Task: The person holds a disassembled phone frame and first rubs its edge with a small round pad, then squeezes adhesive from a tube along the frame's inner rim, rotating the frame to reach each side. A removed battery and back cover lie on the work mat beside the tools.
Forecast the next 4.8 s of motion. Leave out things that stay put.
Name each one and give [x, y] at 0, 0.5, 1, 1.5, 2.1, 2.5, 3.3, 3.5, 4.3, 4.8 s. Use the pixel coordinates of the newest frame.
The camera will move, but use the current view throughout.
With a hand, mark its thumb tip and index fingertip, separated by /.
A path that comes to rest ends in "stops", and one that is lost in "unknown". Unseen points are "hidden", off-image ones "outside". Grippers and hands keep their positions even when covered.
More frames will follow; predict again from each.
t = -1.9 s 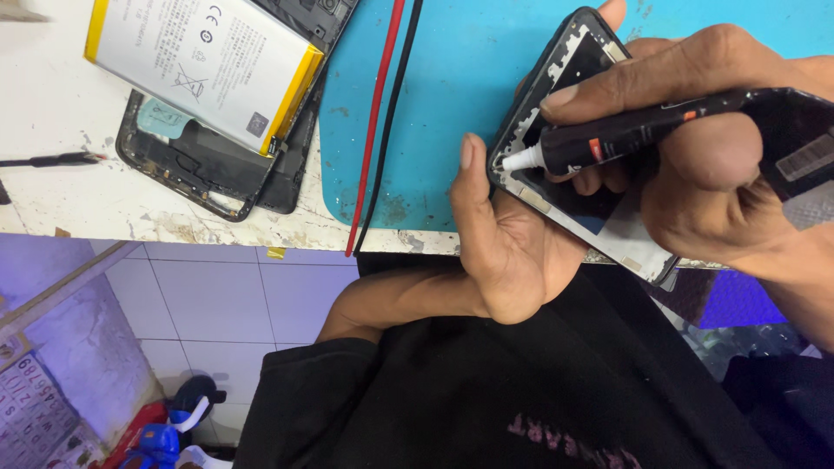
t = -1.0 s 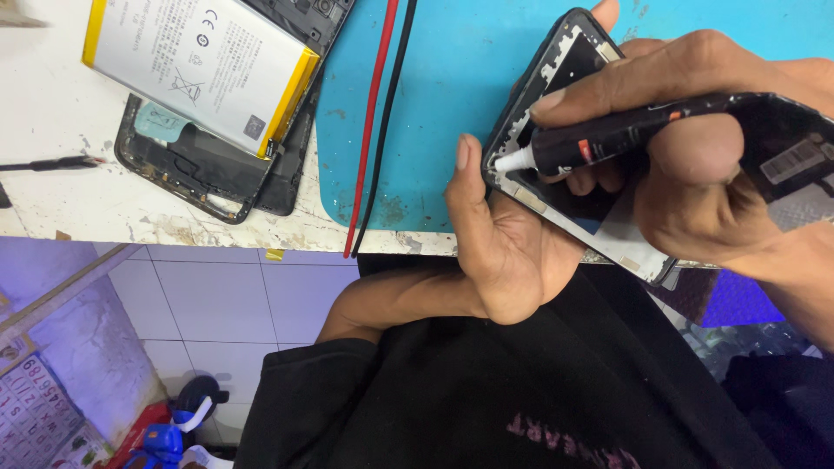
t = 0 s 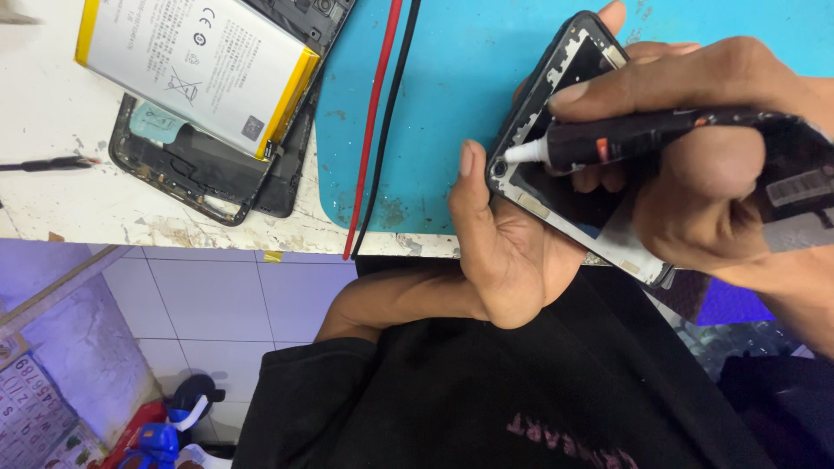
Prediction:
black and silver phone frame: [602, 206] [602, 202] [605, 197] [605, 189] [642, 69] [620, 84] [656, 129] [643, 148] stops
black glue tube with white nozzle: [670, 128] [672, 124] [682, 111] [688, 102] outside outside [795, 64] [732, 86] [714, 96] [709, 110]
left hand: [459, 159]/[569, 186] [460, 161]/[575, 182] [462, 157]/[571, 162] [448, 145]/[560, 175] [504, 36]/[655, 56] outside outside/[661, 10] [544, 4]/[649, 4] outside [561, 7]/[662, 53]
right hand: [644, 171]/[607, 92] [649, 156]/[603, 90] [662, 114]/[604, 68] [737, 149]/[610, 79] outside outside [783, 76]/[691, 66] [724, 72]/[662, 65] [672, 99]/[652, 45] [663, 144]/[635, 62]

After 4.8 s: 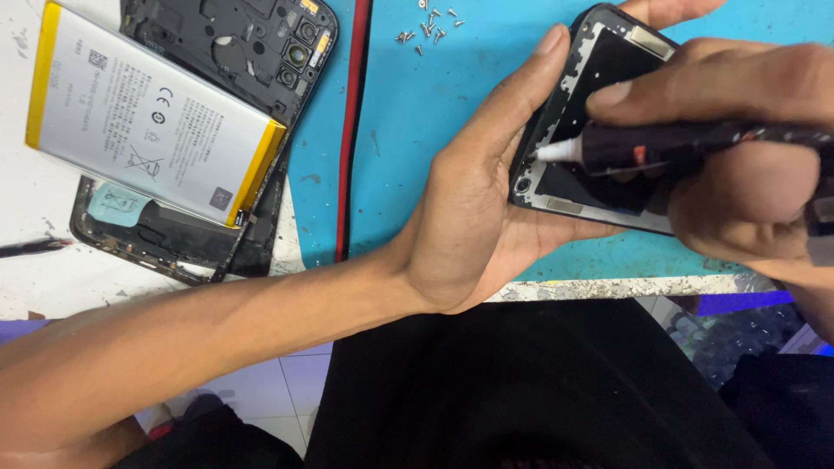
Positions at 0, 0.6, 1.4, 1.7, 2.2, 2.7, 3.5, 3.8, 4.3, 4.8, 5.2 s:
black glue tube with white nozzle: [697, 141] [709, 143] [708, 136] [706, 140] [707, 137] [712, 124] [726, 111] [714, 128] stops
left hand: [535, 46]/[645, 84] [545, 45]/[669, 48] [536, 58]/[672, 52] [538, 58]/[677, 50] [533, 59]/[661, 38] [532, 63]/[660, 42] [522, 71]/[641, 46] [530, 69]/[653, 38] [529, 65]/[650, 35] [529, 54]/[653, 44] [530, 40]/[655, 38]
right hand: [651, 173]/[617, 93] [687, 190]/[625, 114] [688, 173]/[644, 118] [705, 171]/[636, 100] [696, 163]/[655, 115] [712, 135]/[657, 68] [663, 106]/[638, 91] [652, 136]/[636, 91] [672, 161]/[637, 90] [643, 134]/[612, 73] [658, 112]/[637, 85]

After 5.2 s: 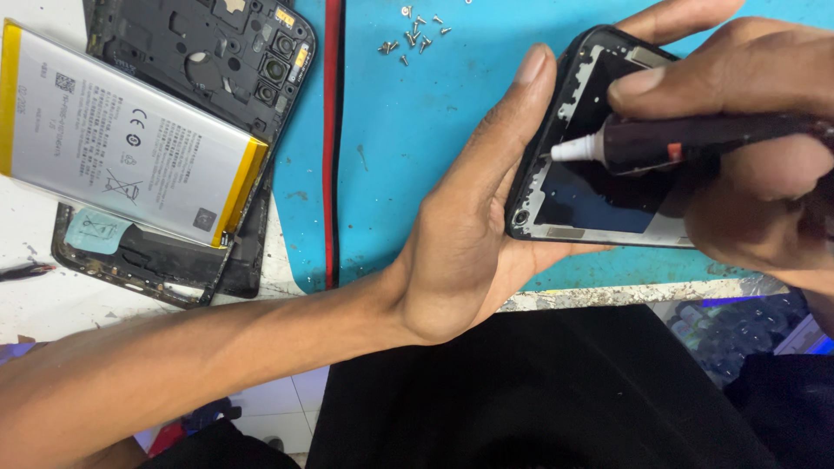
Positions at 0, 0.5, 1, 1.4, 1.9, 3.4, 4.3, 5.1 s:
black and silver phone frame: [641, 191] [642, 183] [644, 177] [645, 174] [647, 172] [650, 163] [650, 163] [670, 206]
black glue tube with white nozzle: [717, 135] [724, 121] [729, 109] [732, 99] [736, 91] [756, 55] [752, 51] outside
left hand: [526, 52]/[659, 43] [524, 60]/[652, 63] [523, 70]/[632, 68] [536, 55]/[625, 58] [540, 50]/[634, 44] [539, 57]/[628, 41] [537, 65]/[624, 39] [550, 109]/[661, 84]
right hand: [662, 120]/[640, 92] [681, 118]/[659, 142] [684, 107]/[660, 128] [665, 92]/[676, 77] [685, 85]/[669, 57] [786, 118]/[685, 77] [770, 75]/[666, 82] outside/[729, 69]

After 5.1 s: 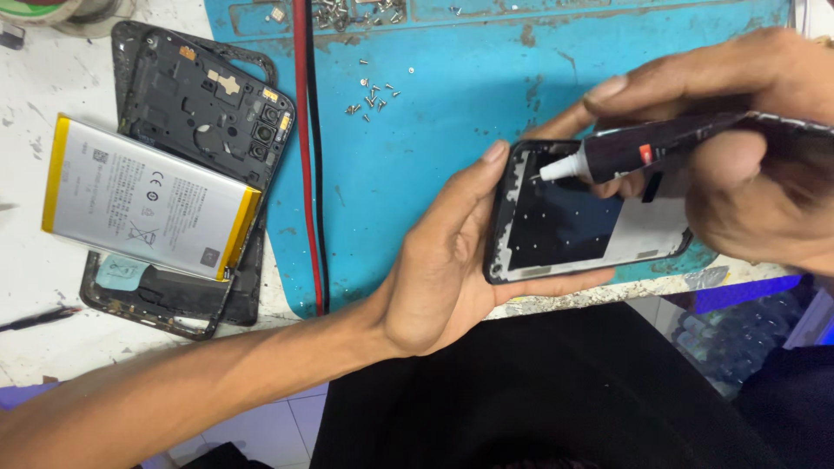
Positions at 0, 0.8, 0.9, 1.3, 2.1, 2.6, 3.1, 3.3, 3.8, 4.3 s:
black and silver phone frame: [599, 215] [604, 236] [603, 236] [604, 233] [603, 231] stops
black glue tube with white nozzle: [684, 135] [648, 183] [649, 183] [643, 179] [643, 173] [643, 180] [646, 167] [646, 166] [653, 161] [657, 159]
left hand: [488, 146]/[584, 118] [497, 157]/[589, 164] [502, 149]/[603, 168] [499, 150]/[606, 180] [499, 153]/[604, 179] [500, 152]/[606, 179] [501, 151]/[606, 174] stops
right hand: [696, 184]/[614, 107] [625, 218]/[594, 159] [616, 222]/[584, 158] [625, 216]/[593, 150] [615, 213]/[583, 149] [616, 212]/[587, 148] [614, 194]/[599, 142] [615, 191]/[595, 135] [605, 174]/[600, 133] [613, 183]/[596, 132]

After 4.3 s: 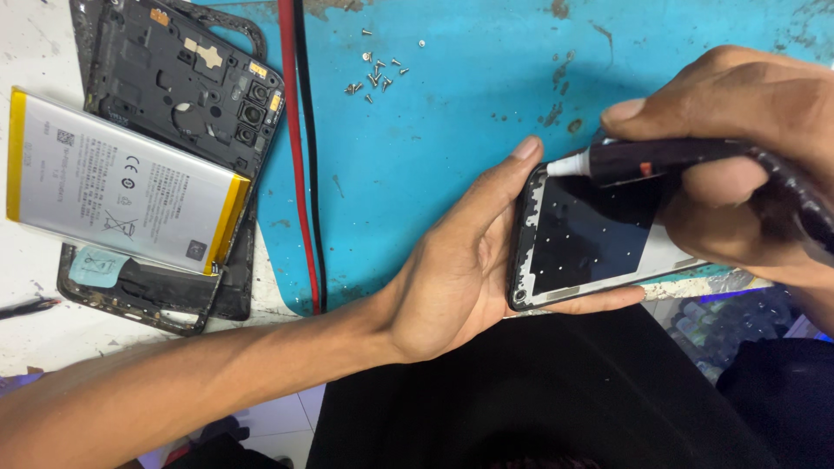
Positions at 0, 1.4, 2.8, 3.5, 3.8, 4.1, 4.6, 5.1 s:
black and silver phone frame: [628, 225] [640, 213] [575, 154] [576, 157] stops
black glue tube with white nozzle: [693, 152] hidden [612, 229] [614, 234] [610, 242] [608, 248] [621, 234] [630, 225]
left hand: [521, 141]/[630, 163] [486, 189]/[622, 115] [440, 193]/[553, 112] [446, 192]/[553, 111] [449, 195]/[554, 114] stops
right hand: [641, 178]/[625, 120] outside [605, 225]/[546, 186] [599, 241]/[550, 189] [582, 241]/[542, 189] [585, 243]/[544, 190] [602, 232]/[572, 188] [614, 224]/[577, 181]

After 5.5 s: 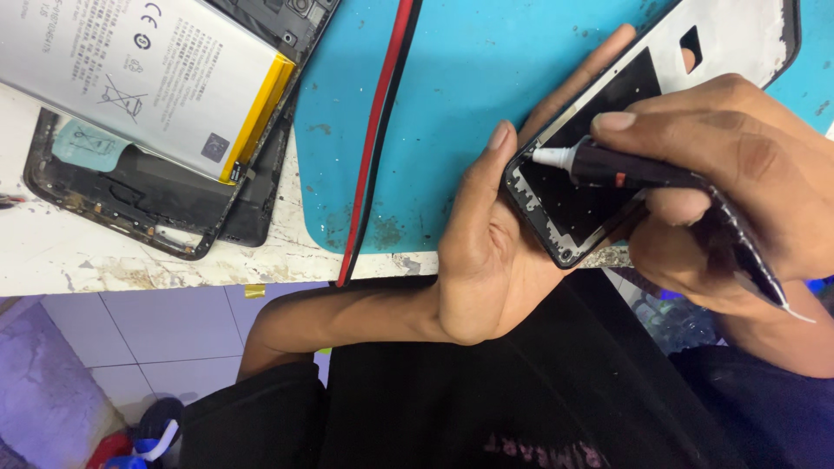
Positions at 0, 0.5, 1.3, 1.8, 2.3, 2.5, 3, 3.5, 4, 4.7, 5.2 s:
black and silver phone frame: [644, 89] [644, 88] [643, 88] [642, 80] [670, 114] [689, 77] [681, 87] [669, 63] [664, 55] [680, 34] [681, 19]
black glue tube with white nozzle: [675, 179] [677, 172] [678, 172] [689, 153] [815, 80] outside [807, 36] [762, 95] [758, 91] [743, 103] [757, 81]
left hand: [503, 121]/[613, 48] [503, 123]/[613, 48] [498, 121]/[614, 48] [499, 123]/[610, 46] [517, 91]/[635, 32] [557, 50]/[678, 9] [546, 83]/[648, 65] [545, 81]/[644, 64] stops
right hand: [645, 163]/[638, 119] [657, 166]/[633, 114] [646, 142]/[633, 110] [665, 143]/[644, 100] [764, 85]/[747, 62] outside/[789, 81] [833, 55]/[737, 34] [697, 160]/[699, 36] [718, 144]/[704, 41] [716, 142]/[692, 48] [753, 62]/[710, 43]

